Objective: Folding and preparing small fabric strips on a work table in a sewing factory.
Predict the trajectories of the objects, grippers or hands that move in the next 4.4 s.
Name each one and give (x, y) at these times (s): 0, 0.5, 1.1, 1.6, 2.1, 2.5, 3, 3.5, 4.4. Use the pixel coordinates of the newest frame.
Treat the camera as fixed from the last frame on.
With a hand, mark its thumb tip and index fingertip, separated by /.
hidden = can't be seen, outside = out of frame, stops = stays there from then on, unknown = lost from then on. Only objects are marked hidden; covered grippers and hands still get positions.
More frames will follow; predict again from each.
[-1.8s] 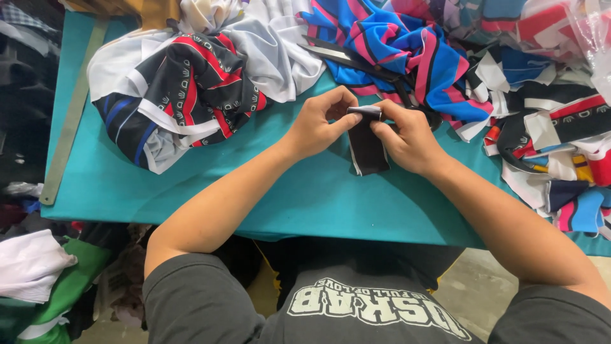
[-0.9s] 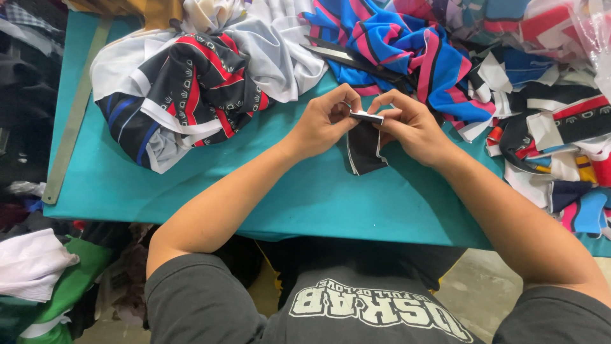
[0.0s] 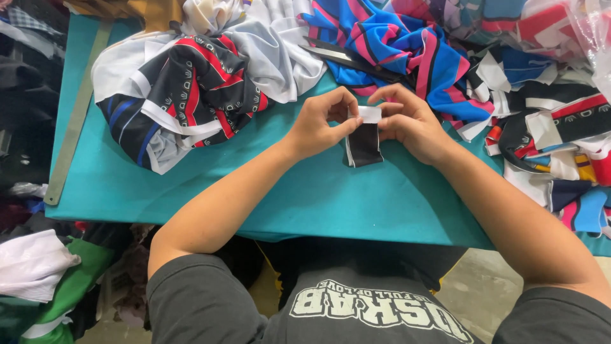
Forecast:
black fabric strip with thin white edges: (365, 136) (365, 133) (363, 133) (364, 132) (367, 124) (378, 116) (371, 122) (364, 115) (370, 115)
left hand: (360, 120)/(356, 117) (361, 123)/(360, 114) (359, 122)/(358, 114) (362, 120)/(357, 112) (364, 123)/(364, 106) (366, 113)/(358, 109) (366, 123)/(364, 119) (360, 111)/(359, 111) (365, 119)/(363, 116)
right hand: (376, 121)/(368, 97) (367, 120)/(367, 110) (372, 124)/(366, 108) (372, 121)/(364, 113) (374, 116)/(371, 107) (387, 105)/(392, 99) (379, 109)/(378, 103) (371, 116)/(369, 105) (370, 120)/(373, 79)

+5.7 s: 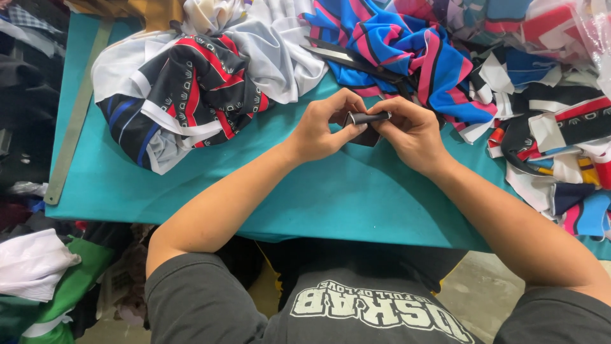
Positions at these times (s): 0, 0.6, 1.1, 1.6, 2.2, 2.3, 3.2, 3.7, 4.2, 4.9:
black fabric strip with thin white edges: (368, 122) (365, 118) (368, 115) (372, 117) (370, 123) (370, 122) (366, 119) (365, 117) (367, 114) (370, 110)
right hand: (371, 120)/(369, 112) (367, 124)/(365, 106) (373, 121)/(371, 110) (369, 121)/(369, 93) (361, 135)/(361, 98) (361, 134)/(362, 97) (374, 122)/(370, 114) (372, 128)/(371, 113) (368, 123)/(366, 112) (370, 120)/(369, 108)

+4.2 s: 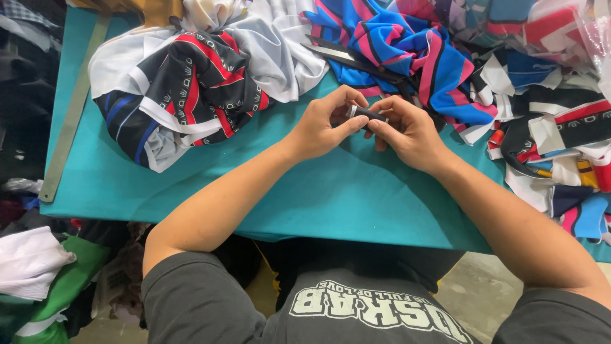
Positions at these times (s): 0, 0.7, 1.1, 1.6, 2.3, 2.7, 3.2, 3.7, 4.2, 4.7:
black fabric strip with thin white edges: (368, 115) (372, 111) (371, 111) (390, 104) (369, 111) (366, 118) (364, 121) (377, 117) stops
left hand: (365, 119)/(363, 107) (366, 114)/(368, 101) (364, 109)/(371, 103) (361, 107)/(357, 109) (371, 125)/(370, 112) (364, 123)/(369, 117) (362, 128)/(364, 124) (368, 126)/(368, 126) (377, 131)/(375, 116) (363, 116)/(372, 116)
right hand: (370, 123)/(368, 112) (372, 120)/(371, 109) (369, 121)/(368, 108) (389, 109)/(394, 102) (369, 131)/(367, 120) (381, 117)/(396, 102) (368, 128)/(375, 117) (384, 117)/(390, 111) (369, 129)/(379, 123) (382, 122)/(386, 100)

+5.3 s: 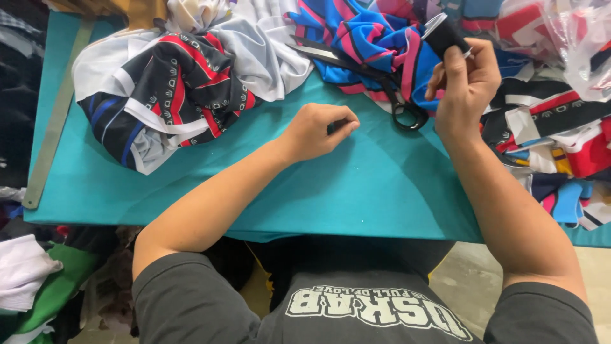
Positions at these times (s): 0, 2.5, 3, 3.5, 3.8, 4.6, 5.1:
black fabric strip with wide white band: hidden (483, 83) (501, 71) (510, 83) (495, 92) (430, 75) (309, 105)
left hand: (354, 125)/(352, 128) (467, 139)/(494, 121) (491, 103)/(493, 99) (504, 95)/(493, 93) (489, 88)/(485, 83) (345, 106)/(349, 107) (220, 126)/(204, 123)
right hand: (453, 49)/(453, 54) (592, 33)/(606, 25) outside (531, 124)/(531, 148) (505, 109)/(508, 115) (495, 108)/(498, 116) (478, 102)/(484, 101)

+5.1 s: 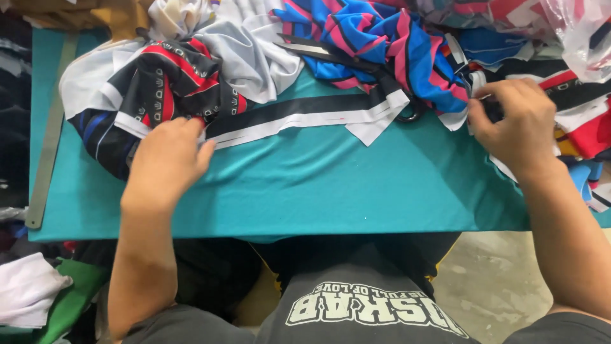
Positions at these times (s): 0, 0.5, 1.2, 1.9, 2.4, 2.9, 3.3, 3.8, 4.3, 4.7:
black fabric strip with wide white band: (301, 114) (280, 121) (288, 135) (365, 111) (362, 107) (377, 123) (382, 107) (460, 45) (380, 118) (375, 127)
left hand: (212, 144)/(195, 142) (343, 120)/(352, 94) (357, 126)/(368, 122) (359, 122)/(364, 110) (358, 121)/(368, 94) (366, 130)/(378, 110) (369, 132)/(380, 107) (377, 167)/(381, 164) (374, 129)/(365, 94) (365, 120)/(368, 119)
right hand: (474, 98)/(481, 96) (397, 103)/(403, 100) (380, 116)/(373, 117) (438, 65)/(428, 61) (386, 105)/(399, 83) (371, 153)/(375, 138) (380, 117)/(378, 119) (471, 54)/(465, 39) (384, 118)/(380, 121) (377, 142)/(366, 133)

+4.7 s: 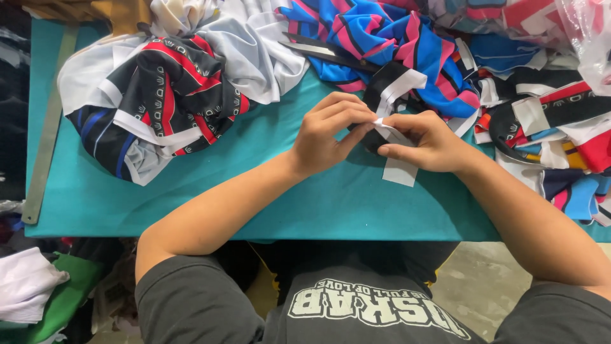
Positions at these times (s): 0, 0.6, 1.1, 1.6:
left hand: (373, 122)/(377, 121) (386, 144)/(382, 122) (363, 116)/(369, 118) (349, 117)/(372, 122)
right hand: (385, 145)/(373, 134) (388, 133)/(378, 123) (381, 137)/(376, 116) (380, 133)/(371, 126)

